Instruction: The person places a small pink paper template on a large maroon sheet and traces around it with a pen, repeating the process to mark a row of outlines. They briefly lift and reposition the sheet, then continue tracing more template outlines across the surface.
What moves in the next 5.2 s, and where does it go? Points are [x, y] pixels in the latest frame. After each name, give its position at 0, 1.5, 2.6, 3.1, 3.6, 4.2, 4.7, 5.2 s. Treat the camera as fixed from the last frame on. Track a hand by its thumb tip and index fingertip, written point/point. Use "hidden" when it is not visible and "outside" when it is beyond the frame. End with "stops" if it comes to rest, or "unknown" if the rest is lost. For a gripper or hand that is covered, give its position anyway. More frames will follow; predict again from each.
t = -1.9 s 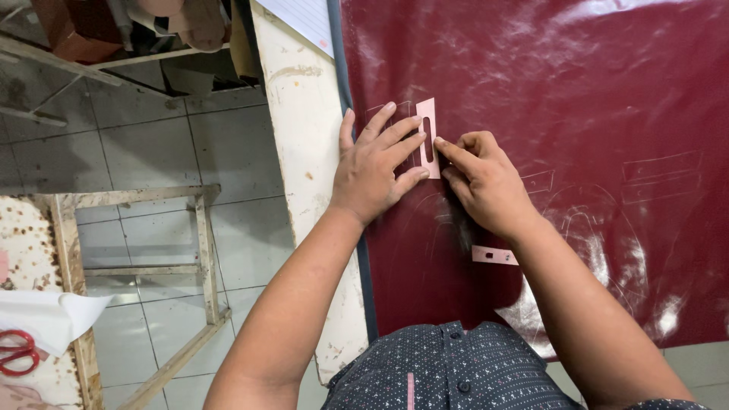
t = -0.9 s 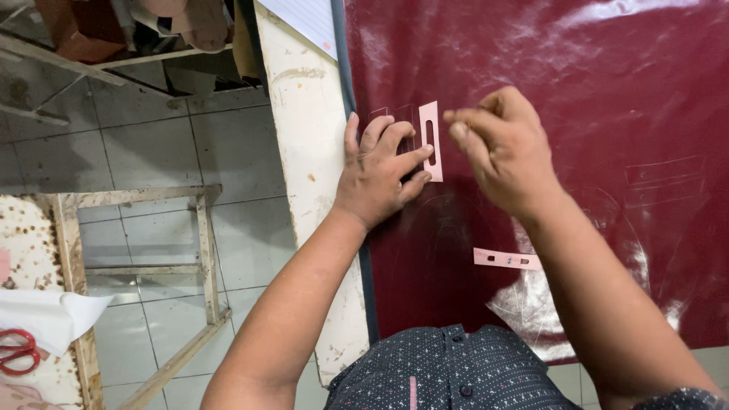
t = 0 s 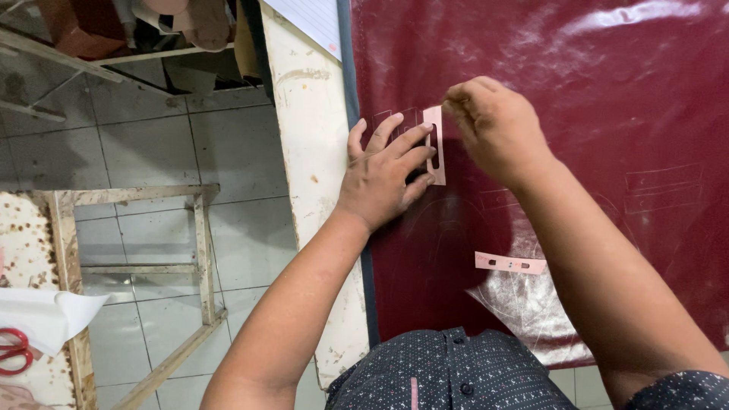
pink paper template with long slot: [435, 146] [396, 108] [373, 82] [376, 49] [368, 36] [377, 33] [372, 25] [363, 11]
thin gold pen: [444, 104] [399, 101] [385, 70] [402, 75] [394, 62] [402, 61] [418, 28] [387, 20]
left hand: [428, 179]/[429, 157] [400, 152]/[388, 85] [376, 133]/[358, 51] [385, 99]/[359, 12] [347, 72]/[361, 41] [369, 74]/[373, 39] [366, 70]/[367, 34] [357, 53]/[357, 19]
right hand: [448, 106]/[453, 98] [404, 107]/[406, 100] [388, 68]/[394, 64] [398, 91]/[392, 55] [387, 84]/[381, 39] [394, 79]/[388, 35] [419, 30]/[411, 20] [384, 41]/[378, 2]

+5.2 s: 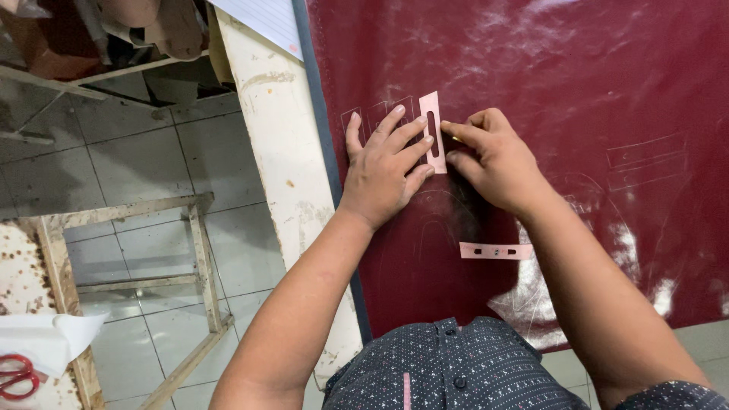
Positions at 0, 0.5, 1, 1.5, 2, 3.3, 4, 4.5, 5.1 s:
pink paper template with long slot: [433, 133] [429, 129] [423, 125] [425, 127] [415, 119] [417, 100] [417, 88] [416, 85] [420, 81]
thin gold pen: [456, 139] [449, 141] [445, 138] [446, 139] [421, 95] hidden [442, 130] [433, 81] [429, 103]
left hand: [430, 169]/[429, 142] [421, 160]/[424, 138] [423, 163]/[420, 130] [418, 156]/[421, 131] [413, 159]/[412, 128] [414, 132]/[412, 110] [409, 139]/[410, 100] [417, 123]/[405, 61] [424, 118]/[411, 57]
right hand: [453, 157]/[445, 124] [441, 173]/[438, 123] [437, 169]/[434, 119] [442, 167]/[435, 121] [428, 97]/[429, 90] [436, 108]/[438, 105] [430, 135]/[429, 128] [426, 84]/[425, 76] [428, 103]/[428, 97]

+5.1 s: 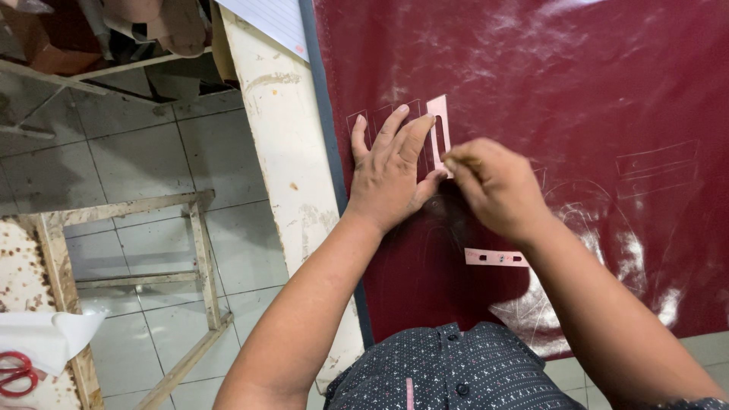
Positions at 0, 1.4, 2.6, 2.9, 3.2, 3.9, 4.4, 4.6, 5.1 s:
pink paper template with long slot: [440, 137] [456, 122] [499, 116] [499, 112] [513, 110] [514, 109] [513, 111] [524, 113] [520, 108]
thin gold pen: [450, 164] [469, 138] [517, 135] [517, 131] [529, 130] [531, 129] [530, 132] [541, 134] [546, 114]
left hand: [443, 173]/[431, 114] [457, 161]/[446, 102] [501, 154]/[492, 89] [492, 146]/[494, 114] [506, 143]/[509, 109] [510, 140]/[509, 108] [492, 135]/[508, 109] [521, 149]/[524, 115] [512, 146]/[516, 115]
right hand: [450, 164]/[449, 157] [475, 136]/[479, 129] [513, 148]/[512, 113] [513, 144]/[512, 109] [526, 140]/[524, 106] [528, 144]/[524, 107] [523, 152]/[523, 109] [533, 153]/[533, 110] [540, 119]/[536, 95]

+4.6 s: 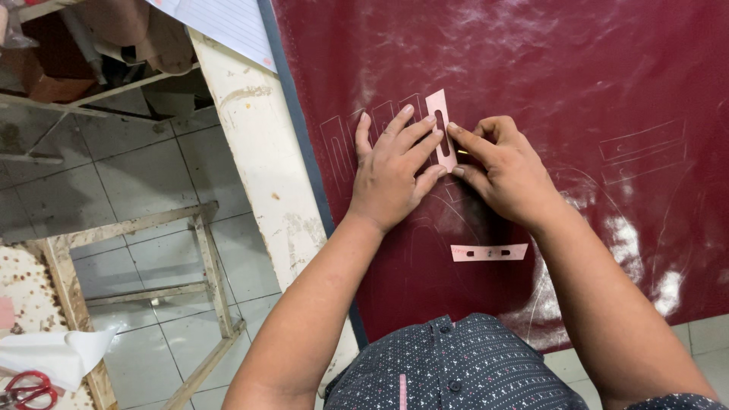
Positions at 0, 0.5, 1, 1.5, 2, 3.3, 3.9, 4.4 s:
pink paper template with long slot: [441, 132] [433, 127] [430, 119] [429, 121] [430, 112] [423, 99] [426, 94] [431, 93]
thin gold pen: [462, 153] [459, 133] [454, 109] [448, 83] [442, 55] [431, 120] [438, 120] [435, 70]
left hand: [442, 171]/[440, 134] [432, 168]/[431, 135] [429, 160]/[430, 127] [429, 158]/[424, 129] [431, 153]/[427, 122] [430, 149]/[420, 104] [434, 144]/[416, 76] [431, 144]/[417, 74]
right hand: [457, 173]/[451, 129] [454, 139]/[447, 114] [424, 99]/[429, 93] [420, 85]/[423, 79] [441, 60]/[449, 57] [435, 123]/[436, 117] [444, 116]/[449, 114] [441, 70]/[445, 65]

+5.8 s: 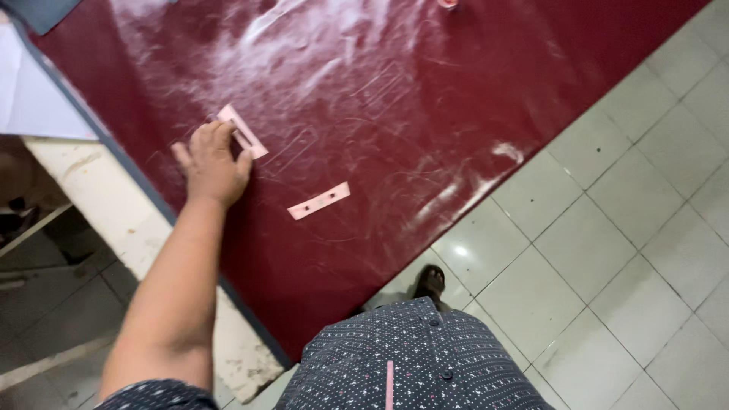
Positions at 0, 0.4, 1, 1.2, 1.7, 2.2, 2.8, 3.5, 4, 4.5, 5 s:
pink paper template with long slot: [243, 132] [264, 129] [264, 129] [264, 129] hidden hidden hidden hidden hidden hidden hidden
large maroon sheet: [376, 114] [376, 114] [376, 114] [376, 114] [376, 114] [376, 114] outside outside [711, 31] [722, 64] [701, 101]
left hand: [255, 147]/[234, 112] [374, 191]/[350, 159] [427, 216]/[406, 198] [455, 184]/[430, 167] [602, 84]/[588, 53] [640, 63]/[617, 33] [656, 57]/[627, 29] [691, 34]/[666, 4] outside outside outside

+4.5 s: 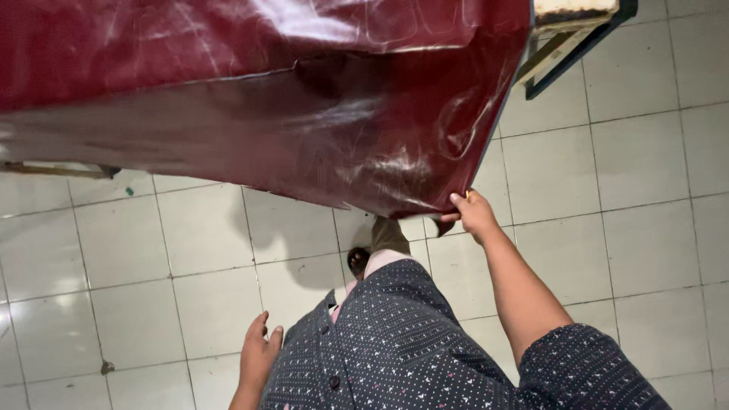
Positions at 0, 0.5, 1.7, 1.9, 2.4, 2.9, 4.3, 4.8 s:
thin gold pen: [468, 195] [461, 208] [401, 215] [392, 212] [398, 219] [400, 215] [413, 215] [417, 223]
large maroon sheet: [285, 91] [293, 119] [301, 135] [298, 132] [295, 133] [295, 133] [324, 138] [314, 146]
left hand: [285, 317]/[266, 299] [276, 323]/[261, 309] [255, 322]/[244, 313] [261, 324]/[250, 316] [252, 318]/[242, 312] [256, 329]/[248, 326] [258, 333]/[249, 329] [263, 337]/[254, 332]
right hand: [444, 181]/[442, 184] [438, 204]/[439, 200] [376, 216]/[380, 210] [369, 215]/[373, 210] [375, 223]/[380, 215] [378, 220]/[384, 214] [389, 217]/[396, 212] [393, 226]/[400, 221]

